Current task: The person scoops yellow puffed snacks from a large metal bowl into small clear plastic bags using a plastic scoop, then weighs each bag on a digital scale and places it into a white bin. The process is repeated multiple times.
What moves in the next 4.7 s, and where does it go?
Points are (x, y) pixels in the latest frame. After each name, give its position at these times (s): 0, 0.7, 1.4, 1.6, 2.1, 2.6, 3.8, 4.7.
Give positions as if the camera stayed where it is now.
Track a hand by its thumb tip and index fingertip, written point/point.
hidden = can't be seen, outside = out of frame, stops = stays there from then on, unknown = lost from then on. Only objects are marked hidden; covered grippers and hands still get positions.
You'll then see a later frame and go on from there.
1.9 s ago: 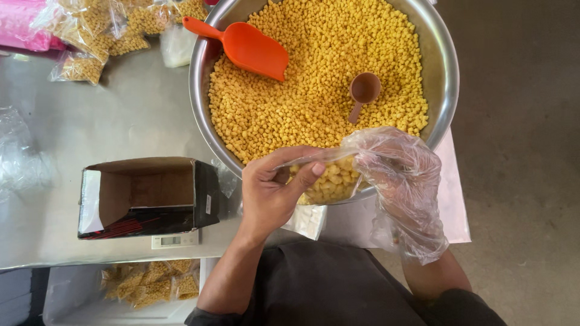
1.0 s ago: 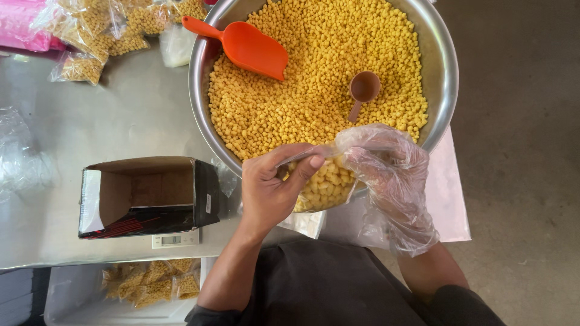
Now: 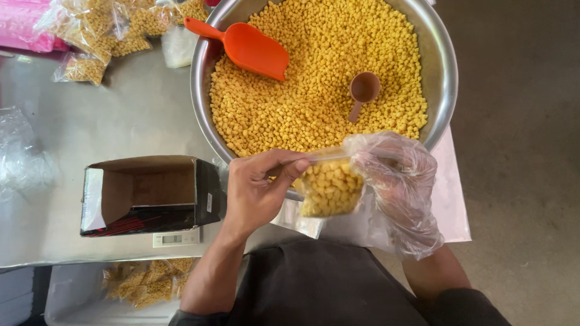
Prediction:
small clear plastic zip bag: (330, 184) (320, 209) (243, 265) (200, 295) hidden hidden hidden hidden
small clear plastic zip bag: hidden hidden hidden hidden hidden hidden (288, 238) (304, 239)
left hand: (303, 162)/(302, 158) (308, 190)/(305, 187) (233, 273)/(214, 279) (181, 316)/(177, 319) (240, 263)/(232, 253) (288, 210)/(285, 196) (312, 232)/(309, 242) (309, 248)/(302, 255)
right hand: (354, 163)/(359, 154) (355, 181)/(365, 175) (260, 247)/(257, 238) (249, 241)/(248, 239) (273, 255)/(283, 258) (346, 232)/(351, 232) (307, 221)/(300, 229) (310, 231)/(319, 232)

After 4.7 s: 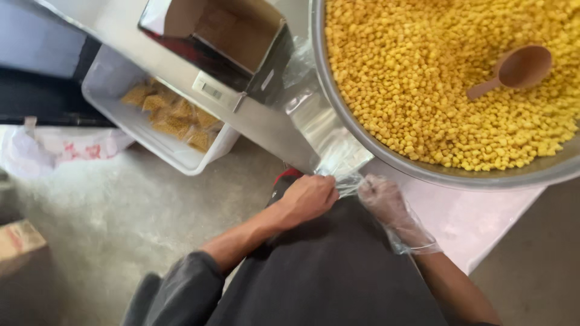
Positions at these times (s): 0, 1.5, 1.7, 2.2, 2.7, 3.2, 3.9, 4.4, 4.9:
small brown measuring scoop: (520, 70) (520, 70) (520, 70) (520, 70) (509, 25) (464, 24) outside outside (465, 45)
small clear plastic zip bag: (341, 179) (321, 177) (328, 162) (345, 152) (363, 104) (384, 68) (506, 15) outside outside
left hand: (340, 191)/(329, 191) (330, 211)/(351, 178) (358, 208)/(379, 167) (347, 167)/(351, 114) (379, 139)/(366, 52) (402, 105)/(382, 17) (496, 51)/outside (498, 29)/outside (473, 13)/outside
right hand: (353, 177)/(359, 184) (333, 204)/(324, 197) (349, 191)/(338, 183) (457, 111)/(443, 138) (541, 21)/(541, 27) outside/(474, 39) (564, 25)/outside outside (497, 21)/(484, 21)

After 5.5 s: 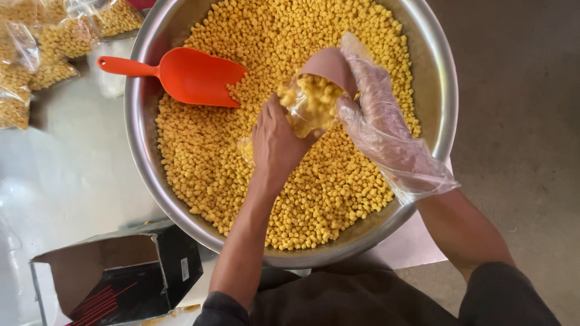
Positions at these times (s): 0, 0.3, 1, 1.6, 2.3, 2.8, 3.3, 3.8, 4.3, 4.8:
small brown measuring scoop: (328, 74) (321, 63) (317, 106) (319, 82) (323, 97) stops
small clear plastic zip bag: (303, 109) (299, 108) (262, 144) (288, 132) (251, 202) (273, 227) (254, 215) (258, 237) (264, 220) outside
left hand: (321, 134)/(275, 92) (314, 131)/(258, 80) (280, 156)/(229, 119) (295, 155)/(258, 115) (297, 235)/(224, 176) (268, 214)/(279, 197) (263, 244)/(259, 184) (241, 228)/(246, 220) (232, 230)/(236, 224) (252, 314)/(258, 300)
right hand: (339, 110)/(346, 53) (328, 81)/(339, 28) (325, 79)/(314, 93) (326, 124)/(348, 67) (269, 203)/(257, 193) (278, 189)/(296, 156) (278, 244)/(268, 234) (251, 259)/(254, 247) (294, 240)/(306, 224) outside

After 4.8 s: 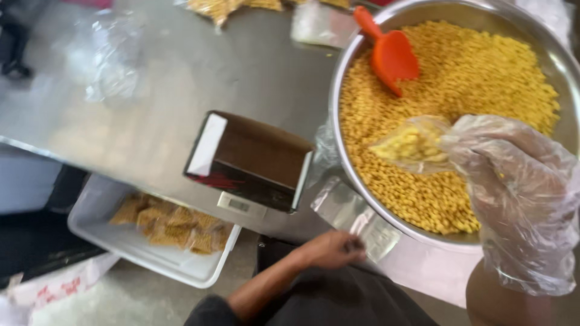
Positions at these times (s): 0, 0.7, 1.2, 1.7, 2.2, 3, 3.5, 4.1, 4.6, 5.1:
small clear plastic zip bag: (413, 145) (247, 151) (255, 145) (255, 145) (255, 145) (259, 147) (380, 222) (487, 210) (492, 223) (496, 235)
left hand: (365, 256)/(363, 250) (226, 267)/(224, 274) (197, 251)/(219, 271) (207, 254)/(208, 245) (200, 254)/(211, 263) (200, 229)/(193, 221) (399, 195)/(396, 192) (486, 224)/(481, 191) (502, 214)/(491, 203) (519, 227)/(509, 213)
right hand: (459, 145)/(467, 148) (253, 139)/(252, 137) (309, 137)/(312, 128) (354, 170)/(356, 163) (306, 143)/(309, 139) (264, 149)/(273, 154) (460, 169)/(467, 151) (518, 224)/(515, 198) (519, 224)/(523, 211) (516, 228)/(521, 217)

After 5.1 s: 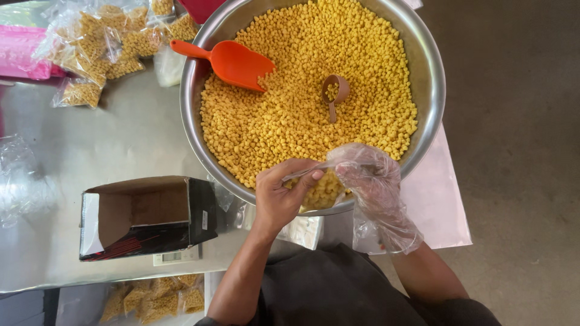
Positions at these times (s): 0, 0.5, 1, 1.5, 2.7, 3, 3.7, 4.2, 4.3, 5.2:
small clear plastic zip bag: (322, 186) (320, 189) (313, 192) (313, 193) (317, 188) (317, 185) (324, 218) (323, 241) (322, 257) outside
left hand: (321, 172)/(315, 163) (310, 176)/(313, 165) (302, 168)/(299, 164) (314, 177)/(311, 169) (315, 172)/(313, 165) (307, 174)/(306, 166) (309, 218)/(317, 206) (310, 261)/(291, 262) (305, 287)/(278, 282) outside
right hand: (342, 170)/(344, 157) (346, 171)/(348, 158) (339, 176)/(347, 168) (326, 180)/(330, 176) (325, 177)/(330, 167) (346, 174)/(346, 164) (349, 199)/(347, 196) (345, 238)/(330, 238) (347, 248)/(331, 246) (242, 241)/(248, 234)

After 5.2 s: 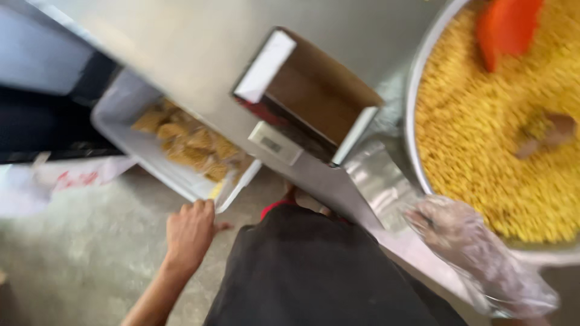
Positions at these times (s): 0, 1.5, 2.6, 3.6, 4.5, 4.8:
small clear plastic zip bag: hidden (403, 230) (408, 239) (406, 235) (385, 223) (386, 222)
left hand: (230, 226)/(208, 210) (419, 226)/(413, 225) (419, 279)/(408, 260) (396, 265)/(393, 261) (407, 256)/(401, 252) (395, 253)/(392, 253)
right hand: (410, 217)/(416, 214) (453, 266)/(448, 258) (413, 250)/(410, 260) (410, 249)/(414, 255) (400, 229)/(385, 210) (388, 210)/(369, 191)

